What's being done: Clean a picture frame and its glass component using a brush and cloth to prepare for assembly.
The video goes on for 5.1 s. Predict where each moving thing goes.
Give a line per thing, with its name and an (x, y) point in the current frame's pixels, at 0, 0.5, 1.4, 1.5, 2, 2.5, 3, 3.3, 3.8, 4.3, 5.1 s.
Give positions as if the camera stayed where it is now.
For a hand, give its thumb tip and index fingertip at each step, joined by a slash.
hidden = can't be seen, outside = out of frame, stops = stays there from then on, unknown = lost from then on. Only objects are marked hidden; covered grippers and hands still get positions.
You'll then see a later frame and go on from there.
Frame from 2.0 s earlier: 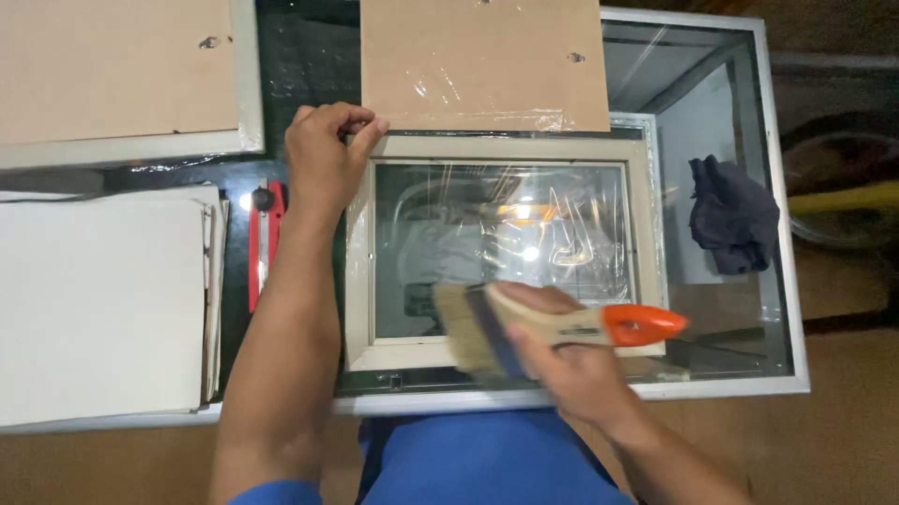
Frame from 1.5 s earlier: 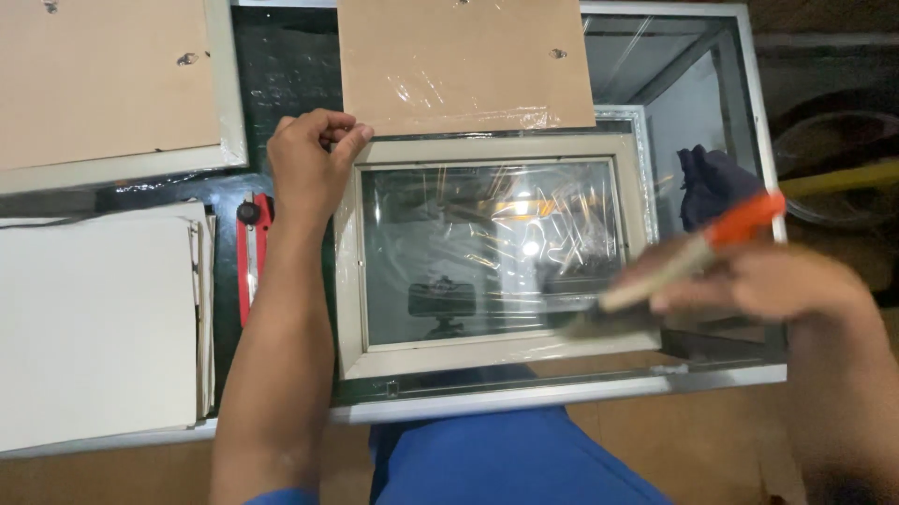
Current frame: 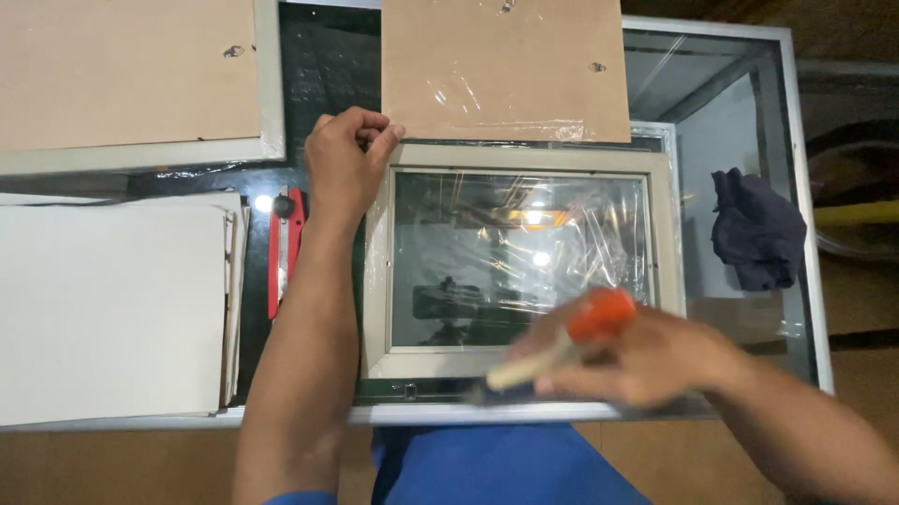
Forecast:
paintbrush with orange-tipped handle: (534, 362) (444, 235) (726, 76) stops
dark navy cloth: (759, 230) (759, 230) (759, 230) (759, 230) (698, 222) (423, 237) (570, 194) (442, 188) (617, 278) (554, 220) (460, 214)
left hand: (395, 134)/(383, 130) (384, 129)/(380, 130) (391, 132)/(385, 131) (391, 134)/(386, 133) (386, 131)/(379, 131) (407, 142)/(392, 140) (411, 147)/(396, 150) stops
right hand: (549, 389)/(517, 376) (432, 230)/(411, 225) (789, 110)/(805, 98) (759, 197)/(775, 168) (701, 232)/(701, 190) (421, 249)/(414, 210) (546, 225)/(562, 195) (436, 226)/(428, 193) (629, 271)/(606, 243) (509, 254)/(558, 192) (482, 242)/(478, 188)

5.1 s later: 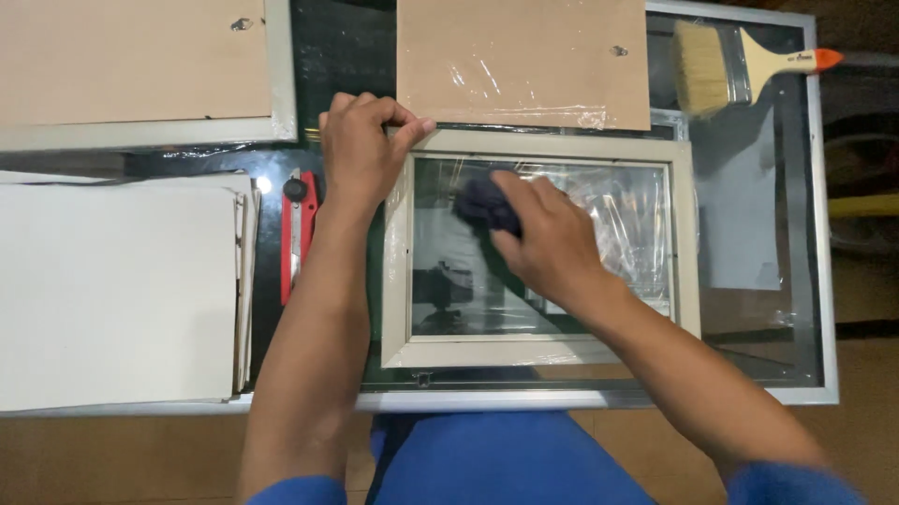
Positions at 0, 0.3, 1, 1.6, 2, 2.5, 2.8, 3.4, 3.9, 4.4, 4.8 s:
dark navy cloth: (486, 203) (415, 167) (646, 292) (663, 235) (401, 199) (542, 198) (411, 165) (415, 149) (664, 193) (608, 314) (498, 297)
left hand: (433, 129)/(411, 132) (427, 121)/(407, 128) (431, 122)/(413, 130) (429, 125)/(411, 130) (425, 125)/(404, 129) (427, 122)/(409, 130) (423, 120)/(405, 130) (414, 125)/(407, 126) (425, 125)/(408, 135) stops
right hand: (499, 232)/(499, 175) (427, 185)/(425, 137) (632, 307)/(654, 276) (671, 233)/(683, 210) (406, 220)/(417, 183) (548, 201)/(563, 177) (425, 183)/(420, 145) (430, 163)/(439, 141) (665, 192)/(679, 163) (632, 349)/(594, 294) (530, 329)/(490, 277)

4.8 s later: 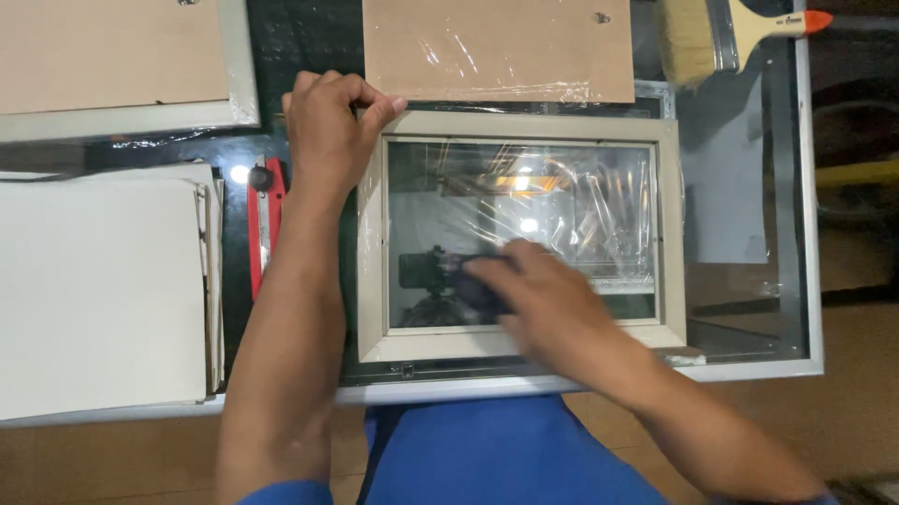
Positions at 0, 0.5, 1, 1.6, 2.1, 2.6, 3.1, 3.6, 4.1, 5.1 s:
dark navy cloth: (480, 285) (501, 227) (629, 193) (650, 168) (399, 202) (406, 151) (637, 171) (415, 191) (604, 181) (450, 264)
left hand: (402, 103)/(382, 111) (410, 127)/(386, 113) (419, 129)/(390, 113) (416, 127)/(389, 111) (392, 101)/(375, 89) (393, 102)/(379, 94) (384, 94)/(378, 96) stops
right hand: (514, 317)/(472, 265) (509, 254)/(514, 194) (618, 210)/(647, 176) (644, 177)/(673, 150) (420, 223)/(392, 187) (416, 174)/(419, 143) (634, 183)/(641, 154) (418, 217)/(434, 172) (595, 194)/(626, 169) (454, 305)/(454, 239)

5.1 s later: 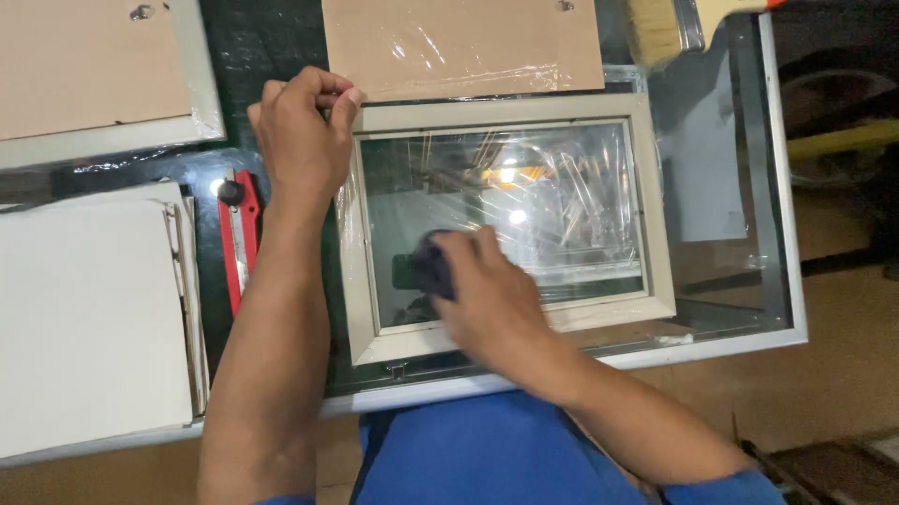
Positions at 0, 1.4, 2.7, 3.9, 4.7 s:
dark navy cloth: (434, 264) (368, 197) (405, 289) (538, 154) (404, 168)
right hand: (440, 305)/(436, 238) (388, 219)/(385, 186) (419, 303)/(406, 288) (534, 184)/(558, 149) (410, 192)/(412, 158)

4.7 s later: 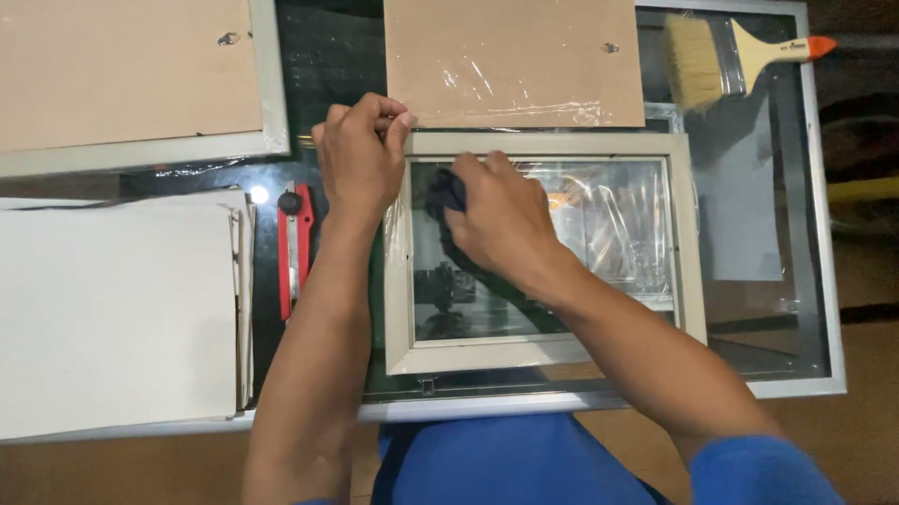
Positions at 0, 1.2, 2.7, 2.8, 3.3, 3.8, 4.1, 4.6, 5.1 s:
dark navy cloth: (451, 191) (510, 221) (686, 176) (665, 178) (462, 188) (664, 195) (678, 153) (670, 232) (662, 325)
left hand: (411, 121)/(402, 119) (539, 239)/(499, 169) (653, 190)/(659, 162) (644, 193)/(657, 150) (443, 211)/(452, 166) (632, 187)/(646, 172) (648, 158)/(656, 122) (653, 239)/(665, 203) (635, 310)/(682, 315)
right hand: (455, 213)/(458, 182) (508, 269)/(515, 251) (700, 153)/(679, 148) (696, 151)/(685, 136) (681, 151)/(676, 136) (690, 155)/(672, 142) (678, 162)/(674, 140) (679, 158)/(679, 138) (664, 159)/(678, 141)

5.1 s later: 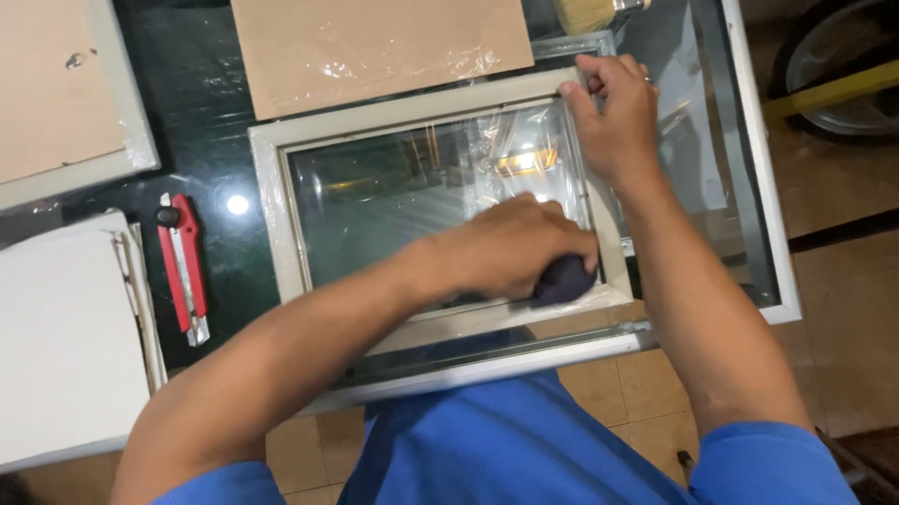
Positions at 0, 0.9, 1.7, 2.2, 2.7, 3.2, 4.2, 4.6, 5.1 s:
dark navy cloth: (565, 279) (335, 287) (449, 213) (544, 160) (319, 203) (326, 196) (491, 156) (311, 196) (329, 287)
left hand: (537, 266)/(583, 265) (311, 289)/(336, 266) (271, 169)/(259, 120) (270, 170)/(248, 121) (280, 171)/(260, 122) (280, 170)/(262, 121) (275, 170)/(250, 123) stops
right hand: (567, 91)/(578, 67) (561, 81)/(577, 30) (437, 227)/(447, 208) (529, 156)/(538, 119) (297, 203)/(297, 168) (340, 235)/(331, 174) (475, 168)/(481, 111) (314, 211)/(297, 174) (361, 319)/(311, 289)

